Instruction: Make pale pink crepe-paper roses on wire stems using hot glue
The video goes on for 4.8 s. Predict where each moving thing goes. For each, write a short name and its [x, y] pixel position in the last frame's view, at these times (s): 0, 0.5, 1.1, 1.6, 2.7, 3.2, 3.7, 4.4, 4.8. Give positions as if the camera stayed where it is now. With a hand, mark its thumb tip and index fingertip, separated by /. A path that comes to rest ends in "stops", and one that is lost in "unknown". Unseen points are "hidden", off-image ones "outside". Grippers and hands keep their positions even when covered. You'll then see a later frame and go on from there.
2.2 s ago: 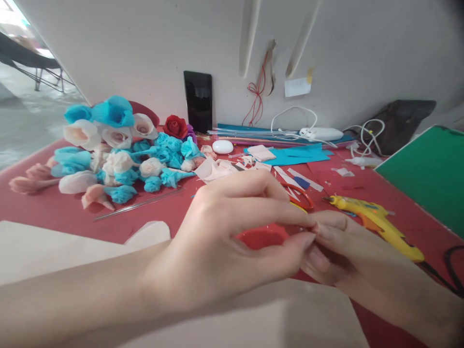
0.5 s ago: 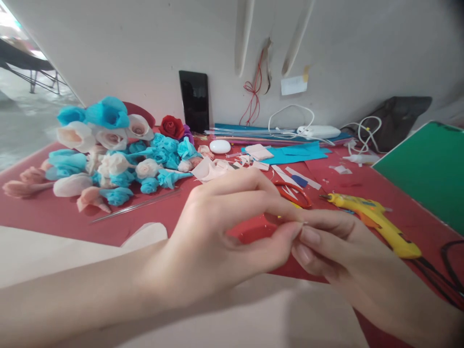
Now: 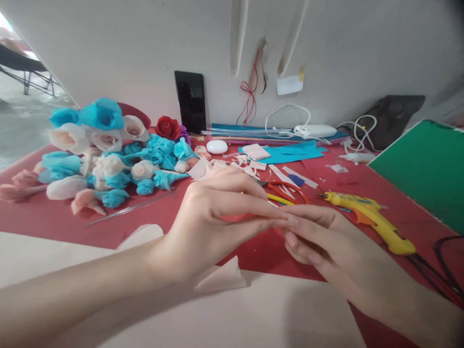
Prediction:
pale pink paper rose on wire stem: [223, 278] [223, 278] [223, 278] [223, 278] [223, 278] [223, 278] [242, 251] [294, 199] hidden
left hand: [280, 217]/[290, 226] [268, 201]/[275, 208] [270, 200]/[272, 209] [244, 173]/[241, 192] [311, 303]/[349, 281] [248, 218]/[245, 224] [235, 247]/[220, 258] [292, 227]/[283, 211] [196, 228]/[207, 243]
right hand: [281, 214]/[279, 223] [295, 202]/[272, 210] [300, 189]/[284, 195] [307, 189]/[289, 194] [261, 248]/[253, 249] [321, 214]/[329, 246] [277, 211]/[277, 223] [272, 235]/[267, 236] [311, 229]/[316, 220]

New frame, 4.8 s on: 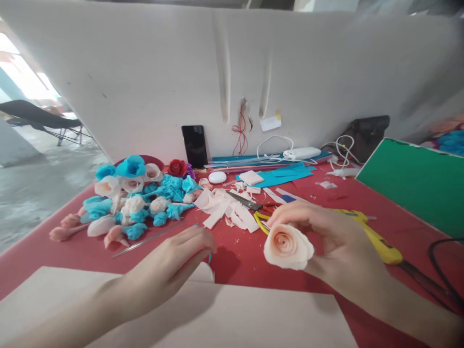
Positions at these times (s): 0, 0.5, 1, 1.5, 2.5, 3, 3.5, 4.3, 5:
pale pink paper rose on wire stem: [288, 247] [238, 270] [240, 270] [249, 277] [269, 220] [284, 187] [291, 187] [294, 192] [291, 188]
pale pink crepe-paper petal: [203, 274] [206, 275] [205, 275] [203, 280] [273, 196] [300, 176] [270, 182] [273, 189] [271, 189]
left hand: [203, 250]/[212, 262] [198, 273]/[205, 283] [199, 273]/[208, 280] [199, 275]/[208, 283] [268, 188]/[279, 190] [265, 188]/[303, 194] [273, 195]/[303, 182] [292, 212]/[301, 216] [288, 204]/[289, 226]
right hand: [278, 241]/[277, 234] [260, 260]/[255, 264] [261, 256]/[255, 261] [261, 259]/[260, 265] [273, 232]/[291, 232] [297, 208]/[300, 215] [297, 203]/[298, 199] [291, 214]/[285, 192] [287, 211]/[279, 213]

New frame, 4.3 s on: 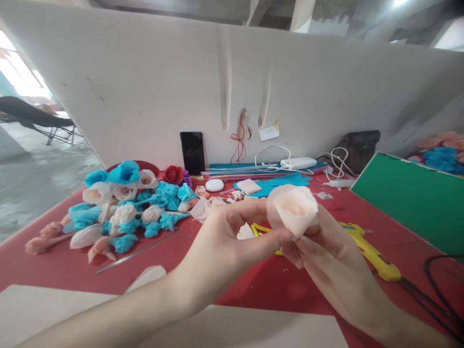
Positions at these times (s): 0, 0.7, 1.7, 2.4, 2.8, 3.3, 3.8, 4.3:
pale pink paper rose on wire stem: [297, 210] [294, 205] [291, 207] [287, 207] [293, 209] [282, 215] [276, 250] [278, 264]
pale pink crepe-paper petal: [276, 206] [274, 206] [277, 209] [281, 208] [289, 212] [284, 217] [279, 252] [282, 267]
left hand: [296, 232]/[306, 237] [292, 223]/[293, 247] [294, 231]/[292, 249] [281, 217]/[303, 226] [270, 230]/[308, 208] [297, 250]/[294, 230] [285, 269]/[302, 260] [287, 273]/[301, 270]
right hand: [294, 233]/[287, 207] [289, 228]/[280, 230] [285, 235]/[275, 237] [285, 229]/[281, 244] [300, 235]/[309, 274] [290, 242]/[296, 268] [297, 267]/[300, 282] [299, 269]/[308, 282]

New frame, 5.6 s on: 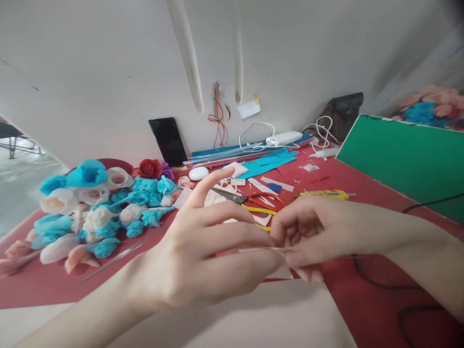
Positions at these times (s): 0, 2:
pale pink paper rose on wire stem: [261, 257] [226, 273]
pale pink crepe-paper petal: [267, 264] [226, 275]
left hand: [257, 250]/[276, 265] [233, 262]/[227, 269]

